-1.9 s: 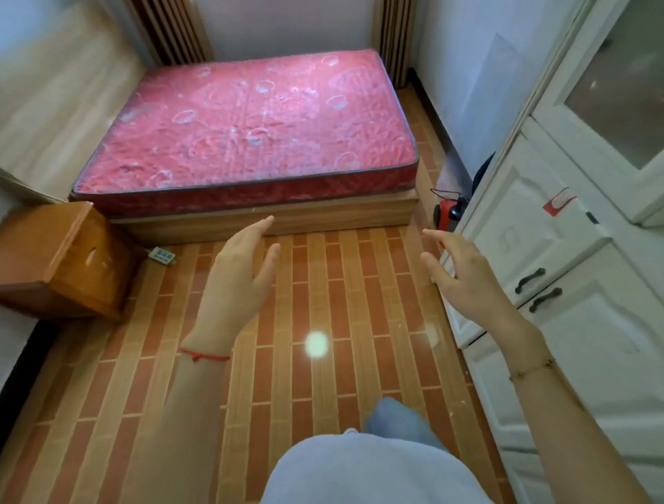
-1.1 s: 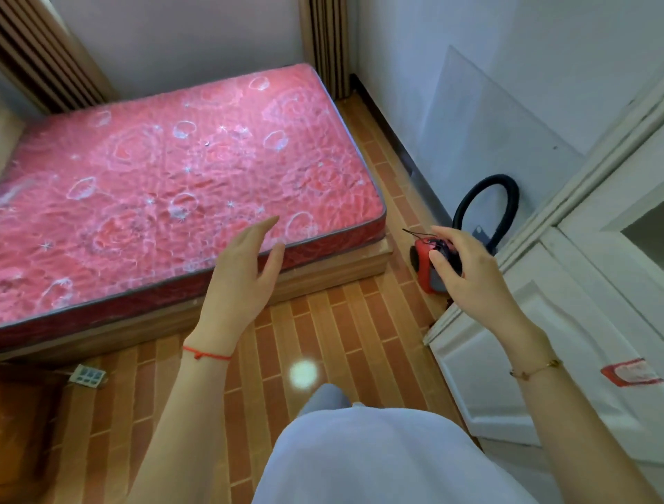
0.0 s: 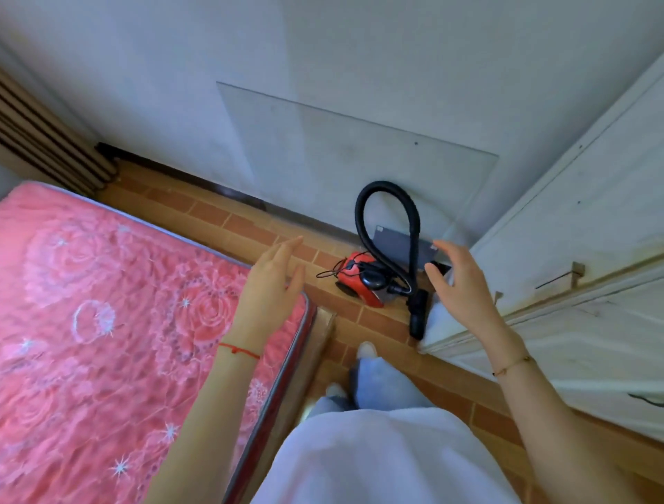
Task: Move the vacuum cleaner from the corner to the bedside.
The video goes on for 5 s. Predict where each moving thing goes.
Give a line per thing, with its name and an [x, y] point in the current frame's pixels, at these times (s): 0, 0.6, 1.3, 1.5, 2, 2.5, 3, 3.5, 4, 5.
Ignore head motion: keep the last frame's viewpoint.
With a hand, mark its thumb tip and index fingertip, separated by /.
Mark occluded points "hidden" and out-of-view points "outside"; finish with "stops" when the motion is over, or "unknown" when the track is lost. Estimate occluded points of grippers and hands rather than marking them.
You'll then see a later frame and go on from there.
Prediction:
red and black vacuum cleaner: [367, 277] [367, 277] [367, 277] [367, 277] [367, 277] [369, 276] [362, 264] [359, 237] [347, 248] [330, 501]
black vacuum hose with wand and nozzle: [414, 245] [414, 245] [414, 245] [414, 245] [393, 236] [393, 232] [398, 203] [418, 137] [422, 109] outside
black power plug with cord: [332, 271] [332, 271] [332, 271] [332, 271] [332, 271] [334, 271] [321, 262] [309, 234] [368, 229] [308, 457]
left hand: [299, 266]/[302, 238] [348, 237]/[346, 221] [360, 273]/[357, 254] [357, 275]/[350, 254] [359, 272]/[359, 255] [364, 267]/[369, 261] [360, 254]/[361, 248] [352, 225]/[357, 218] [335, 237]/[341, 229] outside
right hand: [429, 265]/[433, 245] [420, 244]/[443, 228] [394, 271]/[422, 252] [389, 273]/[420, 251] [393, 263]/[405, 257] [391, 263]/[402, 256] [393, 241]/[405, 235] [401, 203]/[419, 193] [399, 194]/[420, 180] [343, 450]/[328, 414]

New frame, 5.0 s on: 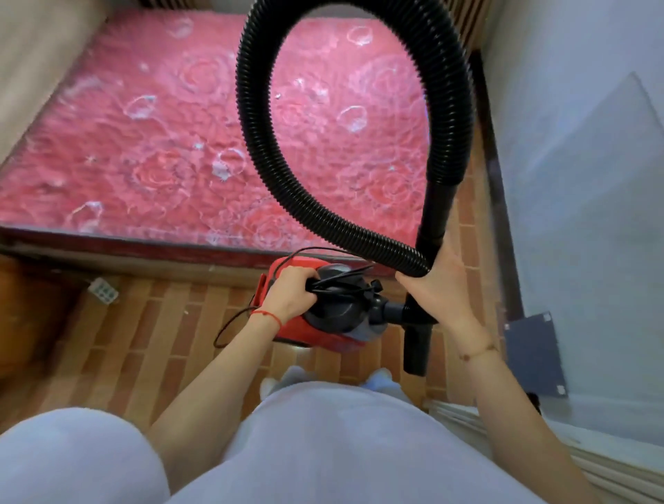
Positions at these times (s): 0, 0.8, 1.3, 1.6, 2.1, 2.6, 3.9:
red and black vacuum cleaner: [324, 304] [82, 351] [41, 296] [39, 276] [74, 282] [136, 304] [166, 306]
black vacuum hose with wand and nozzle: [438, 210] [46, 216] outside outside [60, 198] [151, 245] [175, 255]
black power plug with cord: [348, 275] [68, 310] [27, 256] [29, 238] [69, 254] [133, 281] [143, 275]
left hand: [308, 295]/[319, 288] [36, 350]/[51, 335] outside/[10, 284] outside/[10, 264] [33, 278]/[51, 272] [106, 298]/[121, 294] [139, 301]/[147, 288]
right hand: [397, 267]/[418, 246] [81, 279]/[88, 248] [23, 224]/[36, 198] [12, 204]/[32, 187] [67, 233]/[84, 222] [148, 271]/[163, 261] [160, 282]/[198, 270]

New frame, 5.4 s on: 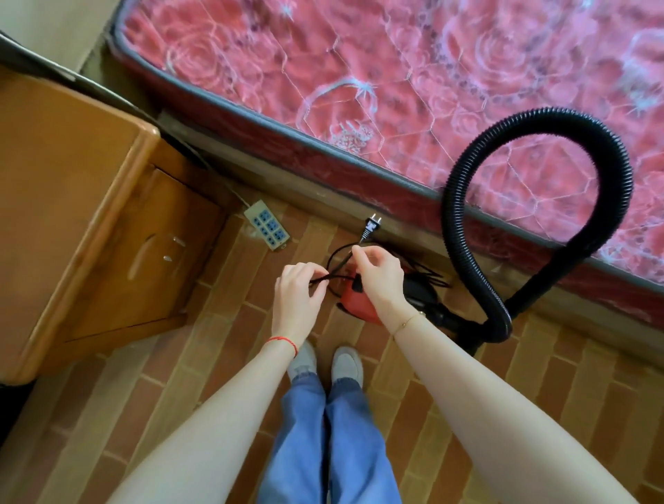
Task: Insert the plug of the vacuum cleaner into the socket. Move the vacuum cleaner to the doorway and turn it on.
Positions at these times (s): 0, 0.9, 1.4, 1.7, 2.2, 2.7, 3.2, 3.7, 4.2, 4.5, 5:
black vacuum hose with wand and nozzle: [555, 268] [555, 268] [555, 268] [555, 268] [555, 268] [555, 268] [555, 268] [555, 268] [555, 268] [555, 268] [540, 276]
black power plug with cord: [370, 225] [271, 221] [273, 232] [273, 235] [271, 236] [270, 239] [266, 238] [272, 241] stops
left hand: [324, 282]/[326, 276] [255, 254]/[243, 237] [266, 250]/[253, 230] [266, 249]/[251, 228] [267, 250]/[253, 228] [268, 249]/[254, 228] [260, 251]/[248, 231] [300, 246]/[296, 216] [407, 295]/[415, 261] [419, 308]/[426, 277] [416, 310]/[420, 292]
right hand: [355, 244]/[351, 254] [276, 218]/[278, 222] [266, 229]/[273, 226] [266, 233]/[270, 228] [264, 231]/[267, 226] [262, 234]/[263, 229] [254, 232]/[263, 225] [308, 228]/[321, 207] [470, 278]/[510, 254] [475, 318]/[556, 291] [486, 301]/[545, 292]

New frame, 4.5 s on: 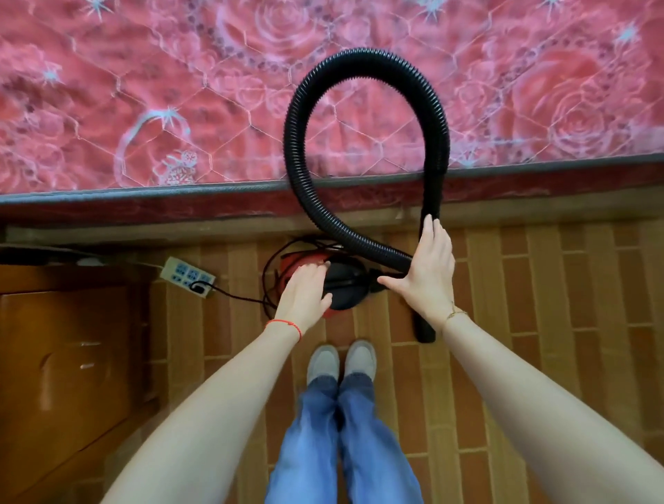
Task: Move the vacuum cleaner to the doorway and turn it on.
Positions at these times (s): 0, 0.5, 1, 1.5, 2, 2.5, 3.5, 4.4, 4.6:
red and black vacuum cleaner: [332, 282] [326, 283] [336, 287] [394, 301] [473, 378] outside outside outside outside
black vacuum hose with wand and nozzle: [432, 197] [429, 206] [432, 213] [613, 262] outside outside outside outside outside
left hand: [331, 292]/[326, 260] [345, 289]/[343, 270] [350, 292]/[351, 275] [417, 321]/[421, 305] [509, 429]/[519, 412] outside outside outside outside
right hand: [379, 278]/[433, 218] [396, 252]/[441, 217] [422, 247]/[433, 230] [577, 299]/[585, 282] outside outside outside outside outside

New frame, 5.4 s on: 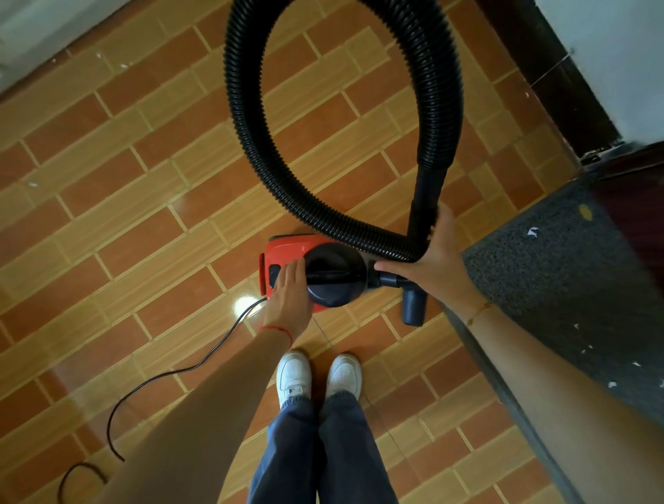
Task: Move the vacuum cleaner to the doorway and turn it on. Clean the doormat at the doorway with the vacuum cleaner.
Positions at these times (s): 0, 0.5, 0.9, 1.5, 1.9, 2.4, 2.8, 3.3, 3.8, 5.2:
black vacuum hose with wand and nozzle: [426, 197] [406, 188] [402, 186] [384, 199] [396, 211] [394, 217] [393, 254] [453, 349] [614, 399] [600, 477]
left hand: [307, 295]/[299, 256] [277, 310]/[270, 275] [272, 309]/[270, 270] [262, 306]/[267, 270] [248, 247]/[255, 249] [350, 210]/[391, 130] [380, 251]/[383, 201] [450, 376]/[436, 325] [637, 430]/[618, 385] outside
right hand: [377, 263]/[418, 206] [391, 211]/[401, 206] [385, 209]/[395, 202] [367, 219]/[380, 209] [380, 216]/[392, 206] [380, 237]/[390, 222] [404, 264]/[395, 257] [447, 319]/[451, 319] [582, 362]/[614, 378] [575, 479]/[556, 447]

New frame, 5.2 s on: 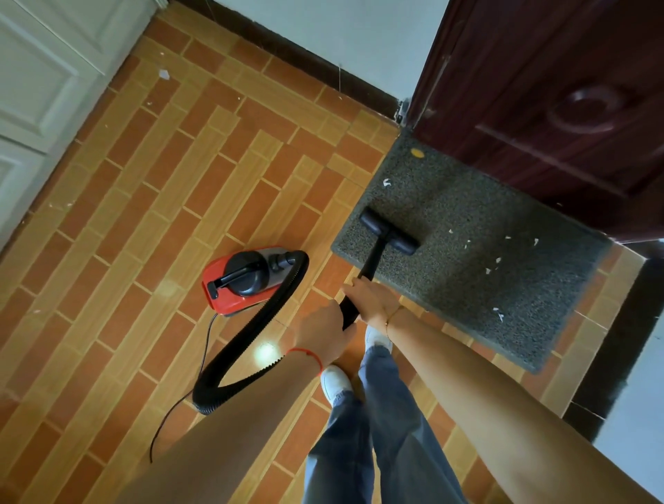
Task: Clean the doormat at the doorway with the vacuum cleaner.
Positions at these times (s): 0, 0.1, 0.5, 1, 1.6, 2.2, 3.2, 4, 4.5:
black vacuum hose with wand and nozzle: [358, 291] [357, 299] [369, 289] [404, 235] [434, 182] [439, 191] [375, 297] [381, 232] [423, 176]
left hand: [351, 318]/[337, 318] [351, 324]/[337, 323] [367, 312]/[351, 311] [409, 255]/[394, 258] [440, 192]/[426, 197] [445, 203]/[429, 207] [376, 319]/[360, 318] [383, 245]/[368, 247] [428, 184]/[413, 188]
right hand: [361, 302]/[350, 292] [364, 308]/[350, 297] [376, 290]/[364, 287] [406, 239]/[396, 237] [434, 182]/[429, 184] [435, 193]/[432, 196] [381, 297]/[370, 296] [386, 232]/[376, 231] [424, 180]/[418, 180]

